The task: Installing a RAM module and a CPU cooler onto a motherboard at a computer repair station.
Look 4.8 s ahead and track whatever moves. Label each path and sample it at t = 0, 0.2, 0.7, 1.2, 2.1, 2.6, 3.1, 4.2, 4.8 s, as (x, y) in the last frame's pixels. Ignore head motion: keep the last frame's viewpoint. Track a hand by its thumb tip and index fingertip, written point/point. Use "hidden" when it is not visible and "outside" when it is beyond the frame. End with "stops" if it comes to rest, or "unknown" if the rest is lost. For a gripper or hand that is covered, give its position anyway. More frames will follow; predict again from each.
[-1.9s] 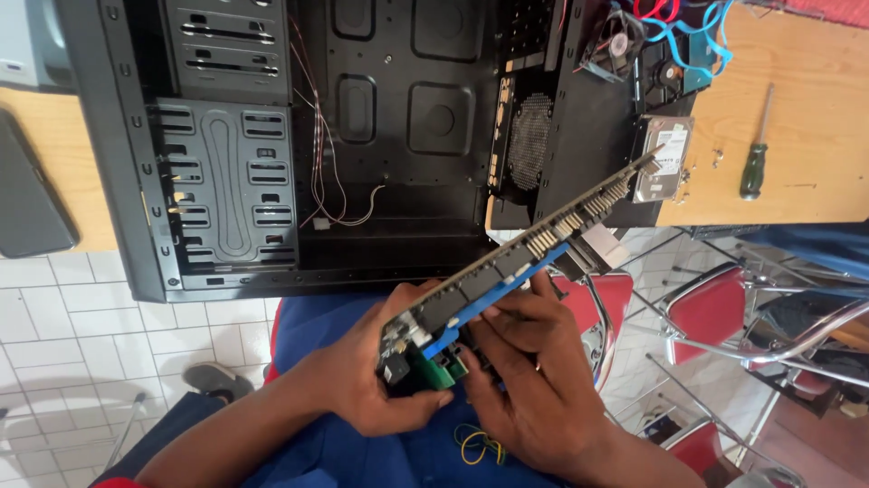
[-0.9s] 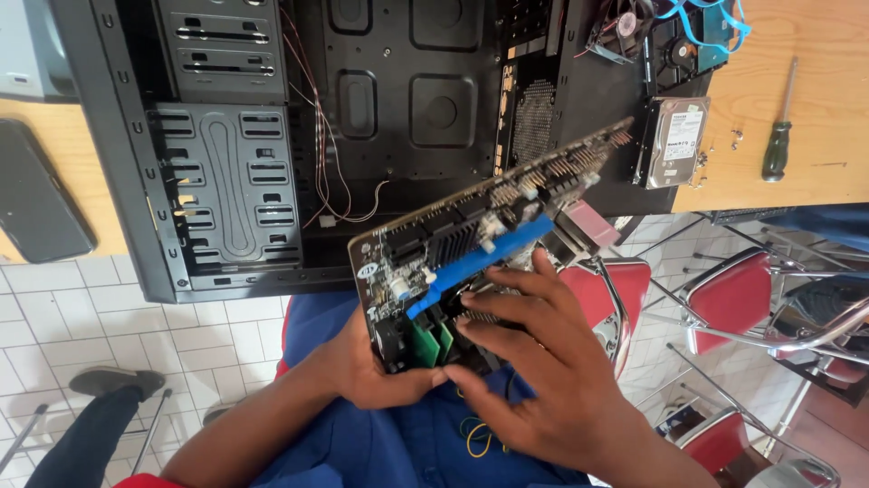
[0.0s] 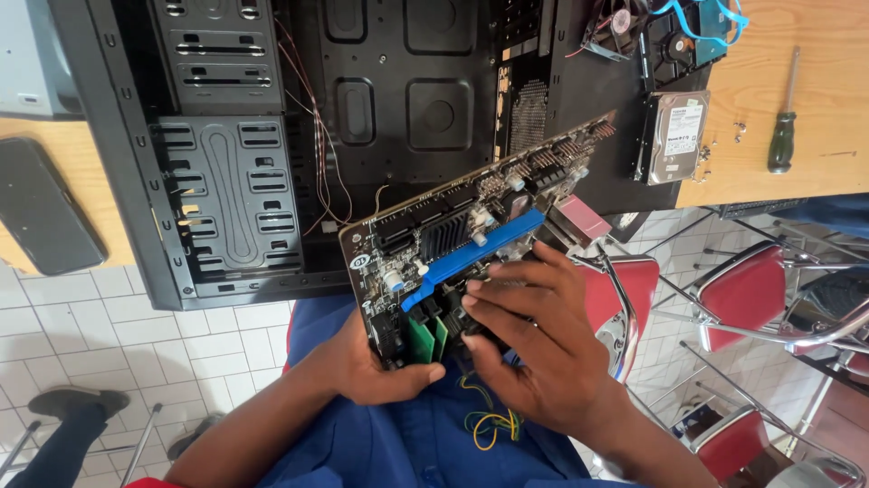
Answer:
motherboard with CPU cooler and RAM: (475, 255) (489, 258) (485, 246) (491, 249) (489, 269) (449, 250) (440, 237) (452, 225) (391, 327)
left hand: (439, 370)/(452, 299) (442, 373)/(446, 281) (443, 370)/(457, 291) (454, 374)/(453, 275) (457, 375)/(426, 277) (444, 344)/(402, 248) (437, 315)/(398, 223) (331, 245)/(383, 247) (411, 234)/(424, 278)
right hand: (469, 335)/(466, 308) (466, 344)/(465, 312) (469, 340)/(468, 311) (476, 348)/(472, 304) (465, 342)/(471, 327) (442, 310)/(454, 295) (449, 285)/(445, 253) (628, 281)/(649, 207) (387, 398)/(378, 379)

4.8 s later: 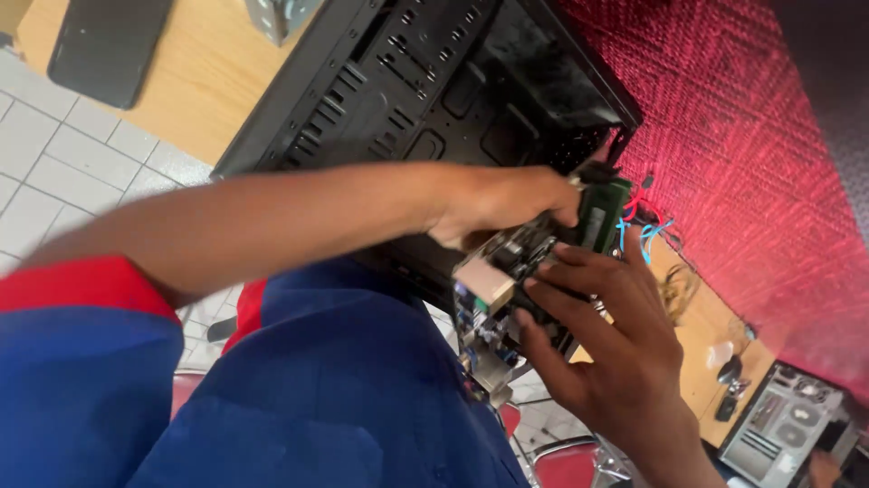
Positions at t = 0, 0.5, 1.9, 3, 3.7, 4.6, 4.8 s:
motherboard with CPU cooler and RAM: (532, 271) (548, 272) (535, 271) (525, 275) (519, 280) (587, 265) (580, 267)
left hand: (566, 225)/(559, 255) (575, 227)/(569, 250) (546, 215)/(546, 225) (539, 229)/(533, 239) (528, 235)/(516, 220) (541, 304)/(569, 246) (514, 308)/(548, 234)
right hand: (522, 310)/(529, 292) (542, 298)/(550, 286) (536, 299)/(532, 276) (534, 301)/(524, 283) (520, 302)/(514, 287) (571, 269)/(600, 256) (568, 284)/(580, 276)

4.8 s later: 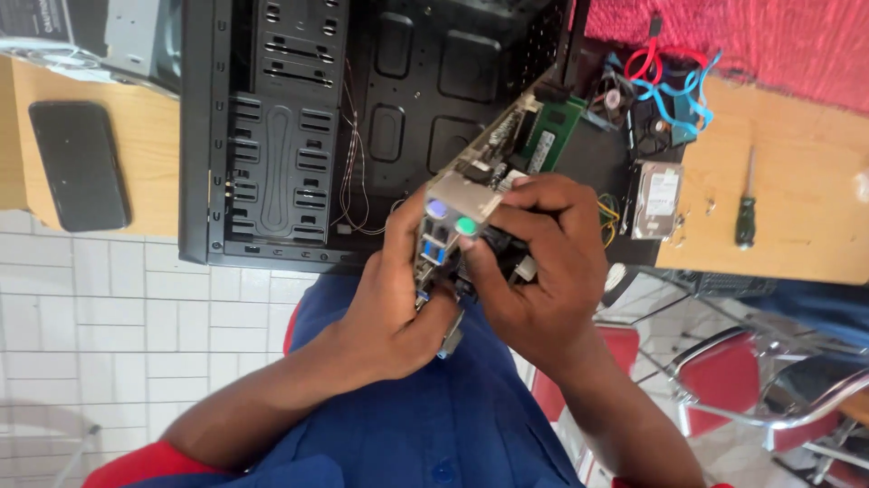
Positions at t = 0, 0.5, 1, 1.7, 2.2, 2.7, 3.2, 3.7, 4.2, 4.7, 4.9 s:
motherboard with CPU cooler and RAM: (492, 203) (504, 212) (499, 224) (520, 264) (523, 259) (537, 278) (533, 265) (536, 265) (518, 263) (488, 222) (454, 208)
left hand: (444, 276)/(444, 182) (441, 298)/(448, 213) (439, 310)/(436, 241) (483, 349)/(460, 257) (491, 328)/(473, 242) (494, 352)/(472, 274) (500, 329)/(483, 250) (510, 343)/(481, 258) (499, 344)/(463, 261) (465, 277)/(429, 208) (421, 231)/(386, 164)
right hand: (474, 232)/(494, 214) (492, 242)/(500, 221) (526, 278)/(491, 230) (532, 287)/(514, 316) (522, 289)/(523, 305) (546, 297)/(534, 327) (521, 316)/(537, 308) (534, 299)/(538, 315) (523, 295)/(517, 323) (544, 268)/(569, 221) (626, 217)/(669, 165)

